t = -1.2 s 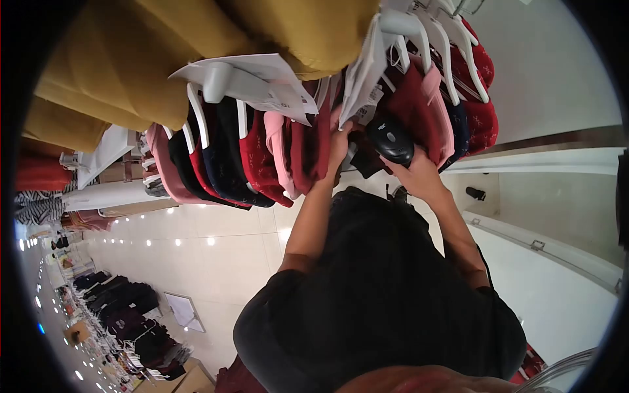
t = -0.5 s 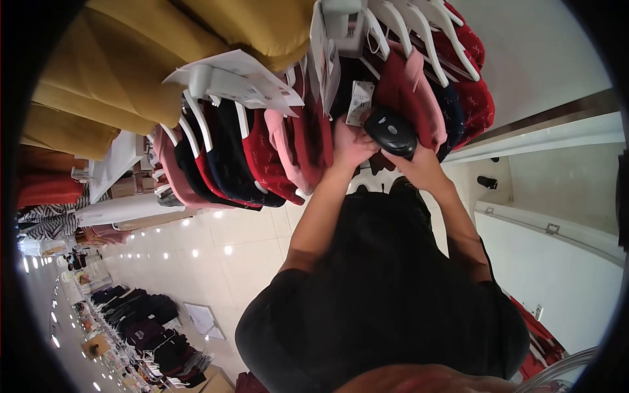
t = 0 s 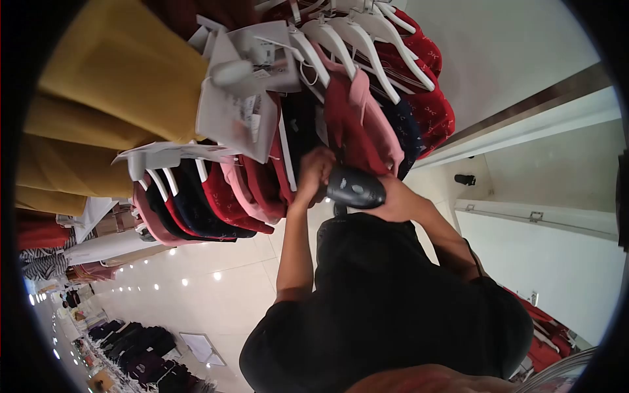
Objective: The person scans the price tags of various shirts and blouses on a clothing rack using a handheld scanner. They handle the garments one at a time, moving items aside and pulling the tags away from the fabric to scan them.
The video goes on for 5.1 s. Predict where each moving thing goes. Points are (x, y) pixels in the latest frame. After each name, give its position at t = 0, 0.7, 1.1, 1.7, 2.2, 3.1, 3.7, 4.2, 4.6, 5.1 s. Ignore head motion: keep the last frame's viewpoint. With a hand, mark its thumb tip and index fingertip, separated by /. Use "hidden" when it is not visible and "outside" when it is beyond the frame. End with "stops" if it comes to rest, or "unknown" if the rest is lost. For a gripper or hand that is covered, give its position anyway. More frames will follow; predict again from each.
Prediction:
black handheld barcode scanner: (354, 188) (469, 154) (469, 159) (480, 154) (478, 154) (482, 154) (450, 133) (423, 125) (448, 137) (442, 133)
red patterned top on hanger: (430, 116) (430, 116) (430, 116) (430, 116) (433, 129) (358, 134) (361, 142) (373, 144) (393, 134) (387, 146)
navy patterned top on hanger: (406, 133) (406, 133) (415, 132) (377, 143) stops
pink top on hanger: (379, 128) (377, 134) (345, 143) stops
dark red top on hanger: (349, 128) (340, 154) stops
white price tag: hidden hidden hidden hidden hidden (371, 98) (377, 109) (382, 110) (392, 111) (392, 110)
left hand: (326, 156)/(332, 159) (430, 165)/(430, 156) (444, 159)/(432, 132) (400, 162)/(371, 151) (451, 140)/(419, 119) (373, 97)/(357, 91) (369, 112)/(355, 103) (383, 114)/(363, 111) (385, 110)/(390, 117) (383, 111)/(372, 100)
right hand: (362, 212)/(355, 191) (461, 171)/(454, 144) (464, 178)/(459, 164) (474, 171)/(470, 161) (473, 172)/(469, 163) (476, 171)/(473, 157) (452, 152)/(440, 145) (428, 143)/(420, 142) (448, 155)/(440, 151) (445, 151)/(438, 151)

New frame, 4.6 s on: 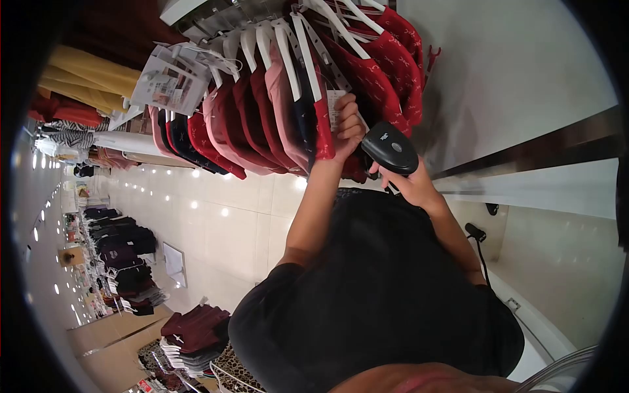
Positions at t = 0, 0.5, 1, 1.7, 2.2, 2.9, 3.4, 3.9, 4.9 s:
black handheld barcode scanner: (390, 149) (388, 144) (381, 156) (245, 214) (186, 201) (148, 176) (124, 172) (124, 154) (116, 167)
red patterned top on hanger: (323, 126) (321, 135) (330, 131) (368, 156) (368, 156) hidden hidden hidden hidden
white price tag: (337, 106) (348, 107) (351, 105) hidden hidden hidden hidden hidden hidden
left hand: (328, 103)/(334, 111) (331, 104)/(331, 93) (353, 136)/(359, 118) (256, 262)/(259, 255) (210, 255)/(213, 251) (162, 211)/(164, 209) (142, 206)/(144, 205) (119, 145)/(119, 142) (131, 186)/(132, 184)
right hand: (381, 168)/(375, 161) (382, 164)/(378, 161) (370, 173)/(369, 167) (245, 225)/(244, 221) (189, 212)/(190, 212) (149, 183)/(151, 183) (125, 178)/(127, 178) (124, 161)/(125, 160) (117, 173)/(118, 172)

